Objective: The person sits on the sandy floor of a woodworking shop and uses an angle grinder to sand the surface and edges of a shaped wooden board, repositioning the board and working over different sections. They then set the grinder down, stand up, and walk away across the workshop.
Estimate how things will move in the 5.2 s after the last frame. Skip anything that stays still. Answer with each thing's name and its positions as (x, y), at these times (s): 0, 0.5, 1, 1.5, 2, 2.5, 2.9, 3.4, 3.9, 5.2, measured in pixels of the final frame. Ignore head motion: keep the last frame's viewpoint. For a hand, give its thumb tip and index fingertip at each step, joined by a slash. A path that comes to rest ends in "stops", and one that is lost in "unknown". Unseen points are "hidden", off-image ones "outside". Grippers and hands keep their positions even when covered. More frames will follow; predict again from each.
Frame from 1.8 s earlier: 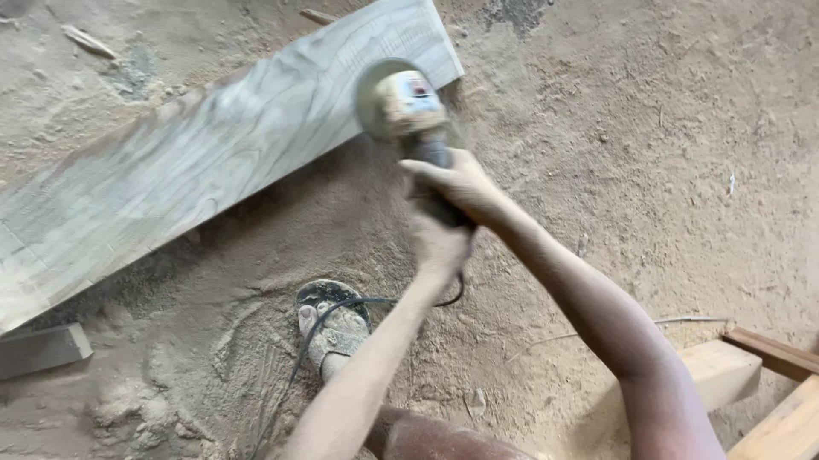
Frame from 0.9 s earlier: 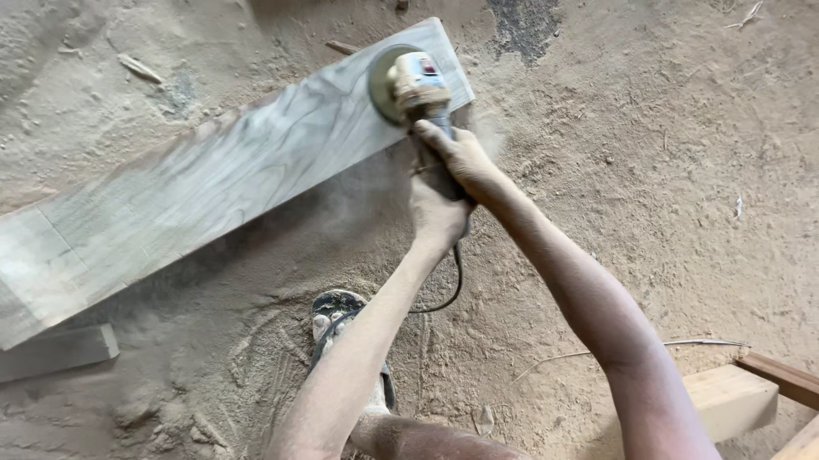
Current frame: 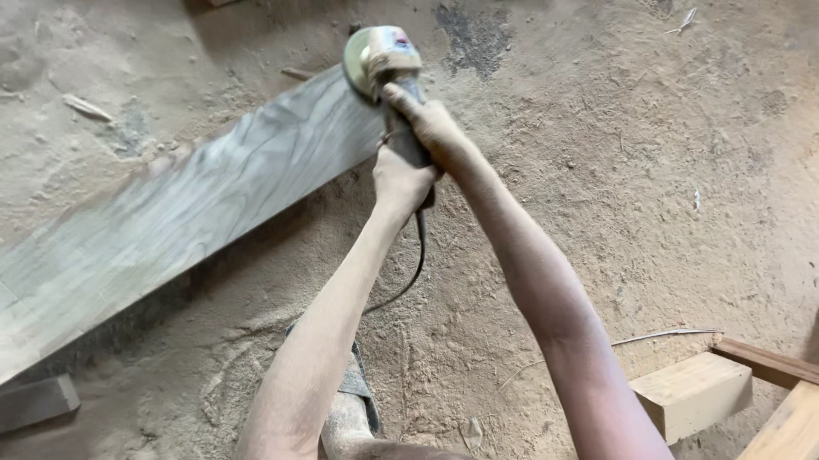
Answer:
angle grinder: (397, 92) (433, 139) (309, 207) (379, 140) (411, 149) (294, 217) (407, 127) (355, 127) (334, 176) (276, 221)
left hand: (441, 170)/(408, 152) (466, 223)/(427, 199) (376, 269)/(340, 248) (423, 212)/(387, 194) (443, 227)/(418, 210) (328, 256)/(344, 238) (445, 190)/(423, 183) (422, 184)/(394, 179) (385, 221)/(381, 210) (348, 256)/(343, 245)
right hand: (389, 91)/(389, 114) (429, 145)/(425, 168) (305, 223)/(310, 232) (371, 149)/(372, 167) (403, 157)/(404, 171) (306, 259)/(325, 206) (397, 171)/(423, 128) (363, 172)/(383, 123) (355, 215)/(366, 167) (302, 259)/(313, 218)

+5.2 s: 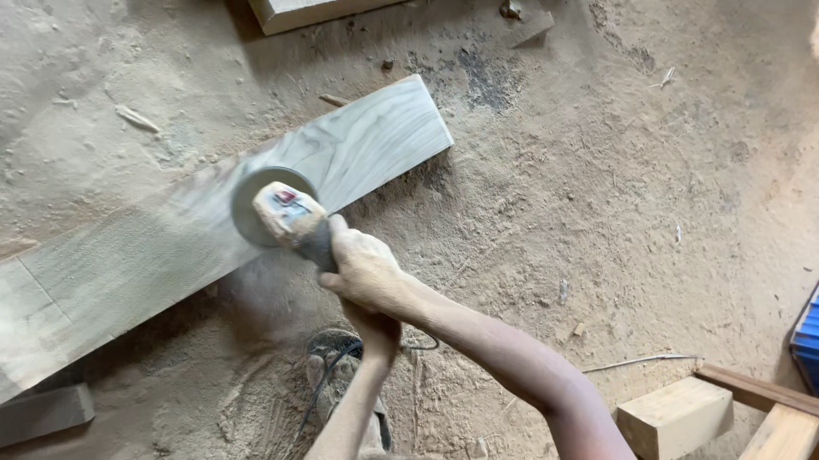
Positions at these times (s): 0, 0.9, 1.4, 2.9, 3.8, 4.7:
angle grinder: (306, 234) (334, 191) (208, 259) (206, 274) (275, 291) (228, 304)
left hand: (370, 270)/(363, 260) (393, 245)/(354, 233) (276, 291)/(267, 277) (260, 310)/(265, 287) (330, 325)/(315, 310) (302, 325)/(277, 319)
right hand: (331, 270)/(342, 232) (334, 234)/(361, 189) (228, 300)/(235, 251) (229, 313)/(239, 267) (279, 336)/(289, 293) (253, 341)/(257, 297)

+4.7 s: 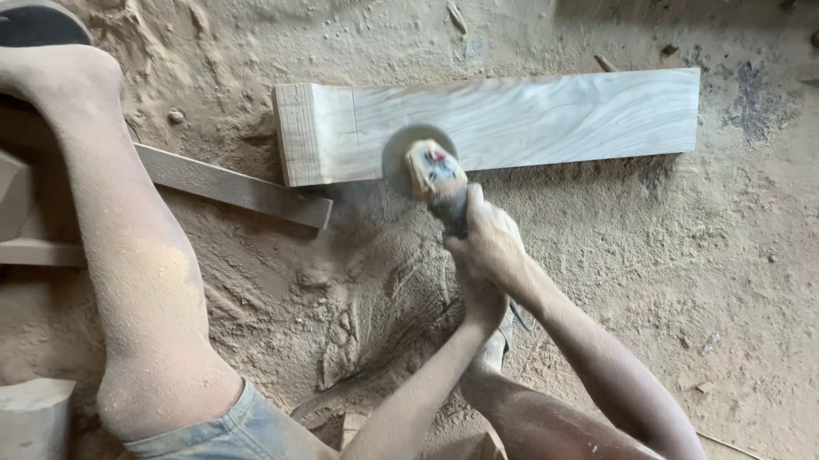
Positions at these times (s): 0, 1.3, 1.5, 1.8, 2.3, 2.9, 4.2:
angle grinder: (447, 198) (500, 221) (545, 219) (648, 257) (660, 285) (672, 281) (646, 260)
shaped wooden board with wavy grain: (486, 125) (486, 125) (486, 125) (486, 125) (489, 123) (468, 24) (492, 10)
left hand: (496, 242)/(471, 229) (547, 273)/(517, 252) (568, 301)/(544, 269) (443, 200)/(451, 132) (392, 181)/(407, 90) outside (432, 65)/outside
right hand: (453, 235)/(471, 203) (491, 260)/(519, 231) (529, 252)/(548, 235) (617, 270)/(630, 263) (630, 291)/(637, 286) (641, 289)/(649, 283) (623, 271)/(625, 266)

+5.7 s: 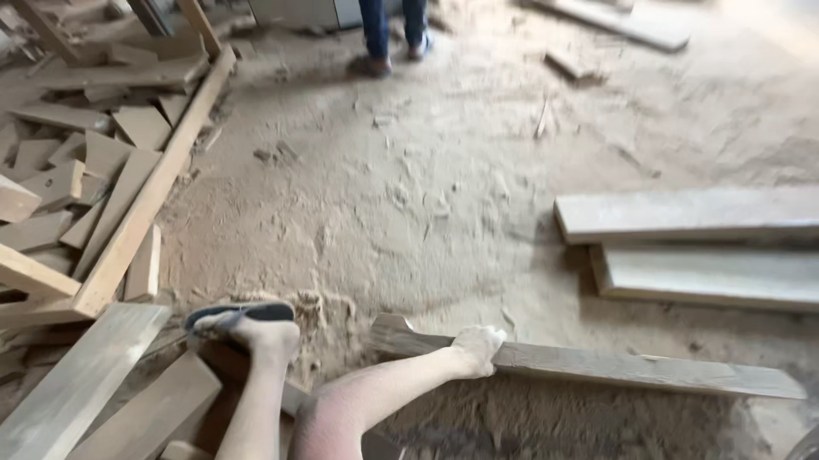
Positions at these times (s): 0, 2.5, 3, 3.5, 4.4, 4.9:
shaped wooden board with wavy grain: (582, 365) hidden hidden hidden (156, 397) (156, 397)

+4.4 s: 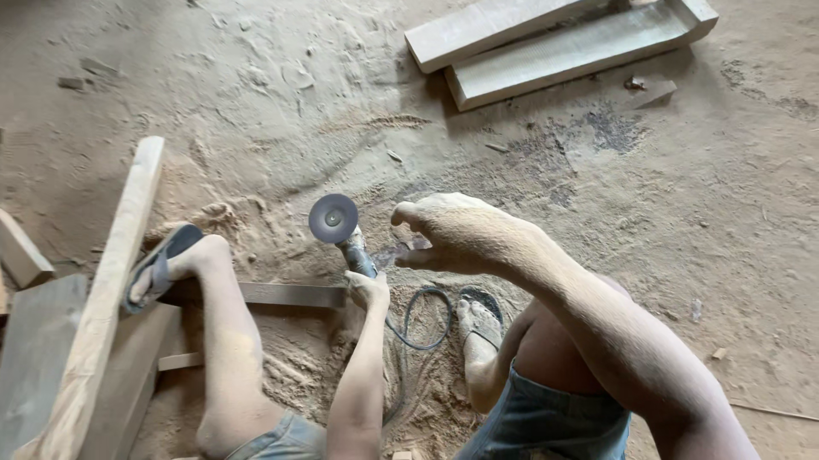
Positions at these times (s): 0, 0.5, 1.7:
left hand: (382, 265)/(351, 263) (396, 283)/(365, 269) outside
right hand: (399, 262)/(395, 222) (404, 244)/(417, 214) (340, 236)/(335, 222)

